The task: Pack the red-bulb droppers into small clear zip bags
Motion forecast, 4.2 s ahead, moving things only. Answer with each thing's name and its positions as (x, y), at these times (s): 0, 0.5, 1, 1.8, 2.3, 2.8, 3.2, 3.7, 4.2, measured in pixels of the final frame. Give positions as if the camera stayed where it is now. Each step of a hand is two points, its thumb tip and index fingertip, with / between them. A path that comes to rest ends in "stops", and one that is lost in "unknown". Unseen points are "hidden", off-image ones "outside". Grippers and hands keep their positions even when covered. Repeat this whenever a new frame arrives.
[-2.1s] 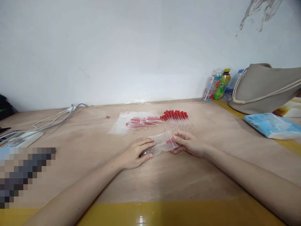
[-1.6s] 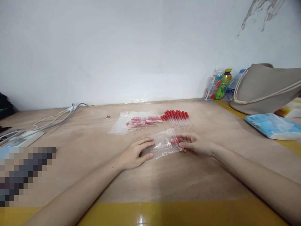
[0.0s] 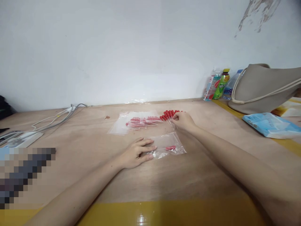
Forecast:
red-bulb dropper: hidden (168, 121) (185, 127) (177, 140) (167, 146) (165, 148) stops
red-bulb dropper: hidden hidden (165, 122) (165, 122) (165, 122) (165, 122) (165, 121) (182, 122) (177, 136)
right hand: (173, 121)/(173, 122) (165, 126)/(164, 121) (182, 125)/(187, 113) (181, 138)/(184, 136) (175, 144)/(176, 143) (178, 132)/(178, 132) (164, 121)/(163, 119) (179, 121)/(182, 107) (182, 131)/(185, 128)

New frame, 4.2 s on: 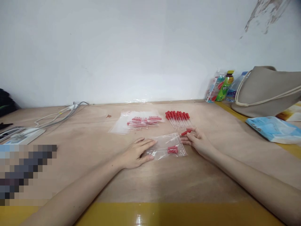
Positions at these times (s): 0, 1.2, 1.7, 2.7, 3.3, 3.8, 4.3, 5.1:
red-bulb dropper: (179, 137) (164, 146) stops
red-bulb dropper: hidden hidden hidden (169, 121) (179, 118) (181, 132) (177, 137) (163, 144)
left hand: (153, 158)/(158, 142) (153, 158)/(150, 151) (153, 158)/(158, 145) (153, 158)/(158, 145) (153, 158)/(158, 145) (153, 157)/(157, 143) stops
right hand: (184, 132)/(187, 130) (178, 123)/(176, 124) (168, 116)/(170, 115) (161, 119)/(165, 120) (176, 116)/(180, 109) (184, 127)/(187, 126) (181, 134)/(183, 133) (178, 135)/(176, 135)

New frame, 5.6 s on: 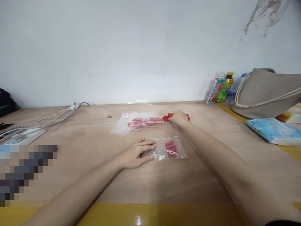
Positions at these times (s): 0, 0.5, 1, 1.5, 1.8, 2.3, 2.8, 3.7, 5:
clear zip bag: (168, 148) (167, 148) (167, 148) (167, 148) (167, 147) (167, 146) (166, 146) (173, 123) (148, 118)
red-bulb dropper: (173, 121) (187, 125) (186, 134) (182, 136) (175, 140) (166, 140) (161, 142) hidden hidden
left hand: (153, 158)/(158, 146) (153, 158)/(158, 145) (153, 158)/(158, 145) (153, 157)/(158, 143) (153, 157)/(158, 142) (154, 157)/(158, 142) (154, 158)/(159, 144) (133, 134)/(134, 130) (121, 126)/(125, 120)
right hand: (170, 119)/(171, 120) (184, 121)/(191, 112) (185, 131)/(191, 128) (183, 133)/(187, 134) (178, 143)/(176, 142) (175, 137)/(175, 136) (171, 137)/(175, 137) (180, 115)/(179, 114) (174, 123)/(175, 124)

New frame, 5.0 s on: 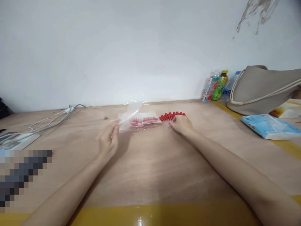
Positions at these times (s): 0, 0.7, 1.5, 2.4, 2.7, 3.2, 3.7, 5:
clear zip bag: (129, 115) (166, 157) (157, 155) (159, 148) (158, 149) (160, 148) (163, 148) (165, 149)
red-bulb dropper: (172, 122) (174, 116) (177, 137) (167, 145) (161, 149) (163, 148) hidden (163, 153)
left hand: (117, 128)/(121, 122) (153, 164)/(158, 153) (150, 161)/(157, 150) (154, 158)/(156, 143) (154, 158)/(157, 145) (152, 156)/(155, 143) (151, 159)/(155, 147) (150, 157)/(157, 153)
right hand: (171, 122)/(173, 124) (174, 119)/(174, 121) (176, 132)/(182, 127) (173, 147)/(173, 143) (170, 149)/(166, 145) (169, 150)/(167, 147) unknown

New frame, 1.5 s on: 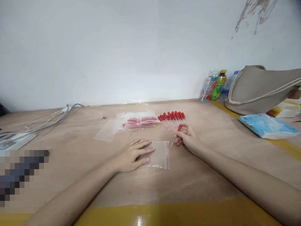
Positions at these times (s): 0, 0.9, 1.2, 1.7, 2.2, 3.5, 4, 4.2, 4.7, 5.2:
clear zip bag: (156, 154) (157, 148) (156, 148) (158, 148) (162, 147) stops
red-bulb dropper: (175, 136) (165, 145) (159, 148) (161, 148) hidden (162, 152) stops
red-bulb dropper: hidden hidden hidden hidden hidden hidden (184, 129) (182, 131) (181, 134) (173, 145)
left hand: (149, 161)/(155, 149) (153, 157)/(154, 143) (153, 157)/(155, 144) (150, 155)/(153, 143) (150, 158)/(154, 147) (149, 157)/(155, 152) (149, 157)/(155, 152) (149, 157)/(155, 152) (149, 157)/(155, 148) (149, 157)/(154, 145)
right hand: (175, 132)/(181, 126) (171, 146)/(171, 143) (169, 149)/(164, 145) (168, 150)/(165, 147) unknown

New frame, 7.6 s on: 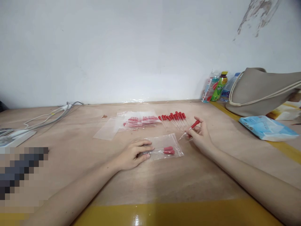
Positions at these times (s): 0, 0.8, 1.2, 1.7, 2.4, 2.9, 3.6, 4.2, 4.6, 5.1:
red-bulb dropper: (188, 131) (166, 144) (161, 147) stops
red-bulb dropper: (190, 129) (194, 135) (194, 135) (192, 137) (186, 140) (168, 142) (162, 143) stops
red-bulb dropper: hidden hidden hidden hidden hidden hidden hidden hidden (169, 122) (182, 126)
left hand: (149, 156)/(156, 149) (150, 156)/(154, 144) (150, 156)/(155, 145) (149, 155)/(155, 146) (149, 155)/(155, 146) (150, 155)/(154, 143) (150, 156)/(155, 144) (150, 156)/(154, 145) (150, 155)/(149, 148) (150, 155)/(154, 146)
right hand: (185, 128)/(194, 118) (177, 144)/(173, 143) (183, 141)/(178, 138) (198, 137)/(199, 138) (188, 141)/(188, 142) (176, 142)/(176, 139) (173, 141)/(175, 136) (177, 128)/(178, 129) (169, 120)/(170, 118) (181, 122)/(187, 112)

